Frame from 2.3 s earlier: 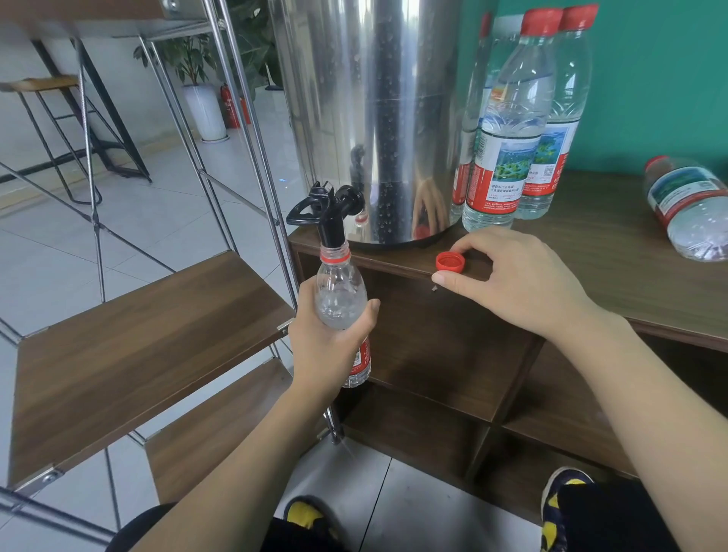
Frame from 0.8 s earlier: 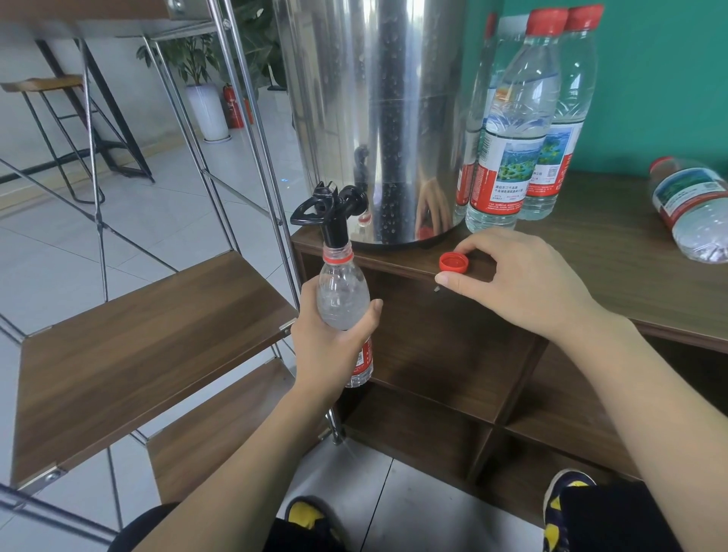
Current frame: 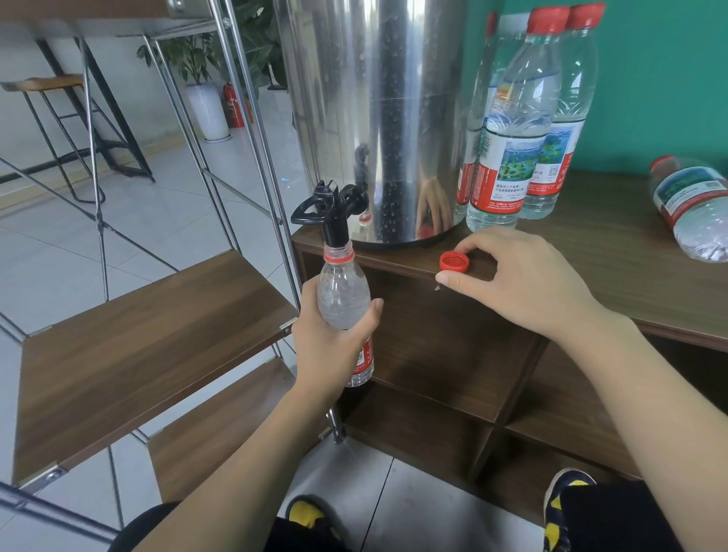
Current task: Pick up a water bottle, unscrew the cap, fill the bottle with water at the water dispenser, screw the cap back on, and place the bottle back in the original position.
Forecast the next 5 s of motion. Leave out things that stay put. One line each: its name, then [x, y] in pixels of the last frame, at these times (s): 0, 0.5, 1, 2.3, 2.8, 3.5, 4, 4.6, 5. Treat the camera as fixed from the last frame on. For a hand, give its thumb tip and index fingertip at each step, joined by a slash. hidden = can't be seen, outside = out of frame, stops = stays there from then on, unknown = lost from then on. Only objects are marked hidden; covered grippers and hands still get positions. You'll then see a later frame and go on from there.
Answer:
red bottle cap: [454, 262] [454, 262] [454, 262] [454, 262] [454, 262] [454, 262] [454, 262] [454, 262] [427, 270]
black dispenser tap handle: [311, 208] [311, 208] [311, 208] [315, 208] [314, 207] [313, 183] [321, 162] stops
left hand: [384, 301]/[336, 274] [383, 300]/[334, 273] [383, 302]/[337, 272] [379, 306]/[337, 278] [380, 304]/[336, 276] [380, 304]/[336, 275] [379, 304]/[335, 275] [381, 308]/[339, 277] [390, 323]/[351, 289]
right hand: [442, 271]/[456, 254] [441, 272]/[455, 252] [426, 247]/[439, 226] [303, 220]/[324, 209] [305, 219]/[326, 208] [303, 178]/[330, 179] [311, 133]/[338, 162] [434, 260]/[466, 243] [415, 288]/[417, 255]

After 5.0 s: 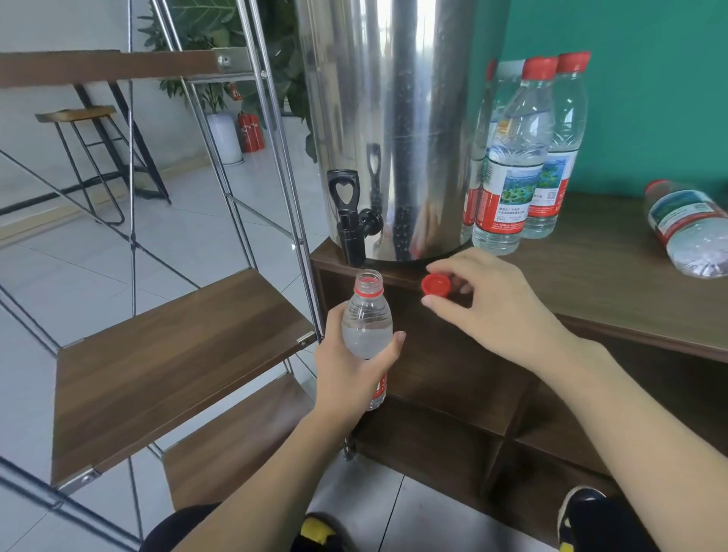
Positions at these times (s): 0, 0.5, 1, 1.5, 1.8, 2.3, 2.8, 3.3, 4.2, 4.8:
clear water bottle with red and white label: [367, 340] [398, 370] [406, 379] [417, 373] [434, 363] [503, 246] [588, 188] [586, 188] [570, 168] [574, 164]
red bottle cap: [437, 285] [428, 305] [440, 315] [454, 306] [471, 295] [510, 128] [613, 75] [614, 75] [602, 67] [607, 65]
clear water bottle with red and white label: [687, 225] [687, 225] [687, 225] [687, 225] [687, 225] [687, 225] [687, 225] [687, 225] [687, 225] [667, 233]
left hand: [402, 335]/[366, 302] [436, 377]/[404, 328] [445, 386]/[420, 335] [457, 381]/[426, 330] [479, 371]/[436, 321] [574, 233]/[507, 192] [660, 159]/[601, 140] [559, 262]/[534, 233] [518, 286]/[494, 278] [516, 285]/[496, 275]
right hand: [425, 302]/[427, 271] [435, 320]/[415, 287] [434, 333]/[423, 302] [431, 308]/[466, 316] [447, 295]/[482, 305] [593, 295]/[586, 292] [648, 299]/[613, 282] [607, 292]/[612, 262] [551, 248]/[572, 248] [646, 271]/[657, 239]

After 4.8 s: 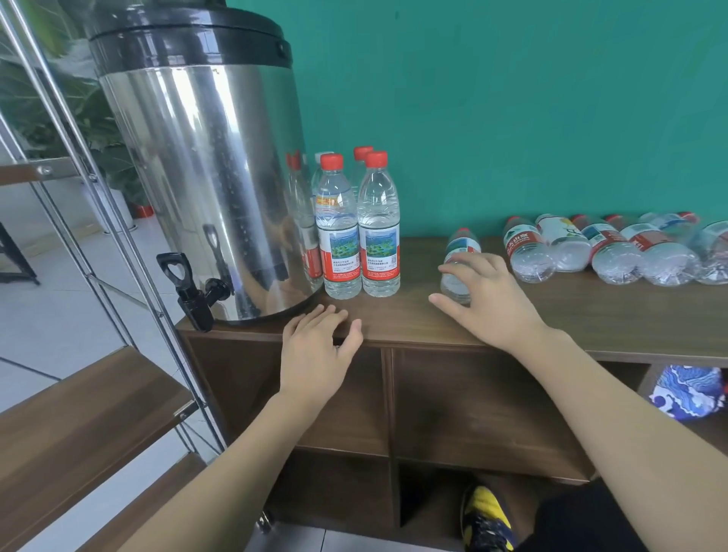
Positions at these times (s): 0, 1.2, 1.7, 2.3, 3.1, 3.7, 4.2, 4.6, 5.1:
clear water bottle with red and white label: [460, 264] [392, 297] [289, 349] [223, 396] [238, 432] [243, 408] [235, 403] [230, 393] [231, 389]
red bottle cap: [464, 232] [436, 257] [345, 298] [280, 342] [283, 363] [303, 324] [301, 323] hidden hidden
left hand: [354, 322]/[344, 315] [390, 332]/[379, 290] [298, 380]/[263, 309] [259, 390]/[239, 349] [267, 417]/[262, 378] [269, 391]/[245, 358] [255, 377]/[213, 361] [248, 366]/[203, 350] [246, 358]/[204, 342]
right hand: [434, 297]/[444, 271] [441, 276]/[461, 256] [309, 298]/[313, 305] [258, 340]/[264, 344] [284, 374]/[262, 356] [290, 339]/[296, 315] [284, 329]/[296, 299] [185, 279]/[199, 251] [157, 269]/[168, 268]

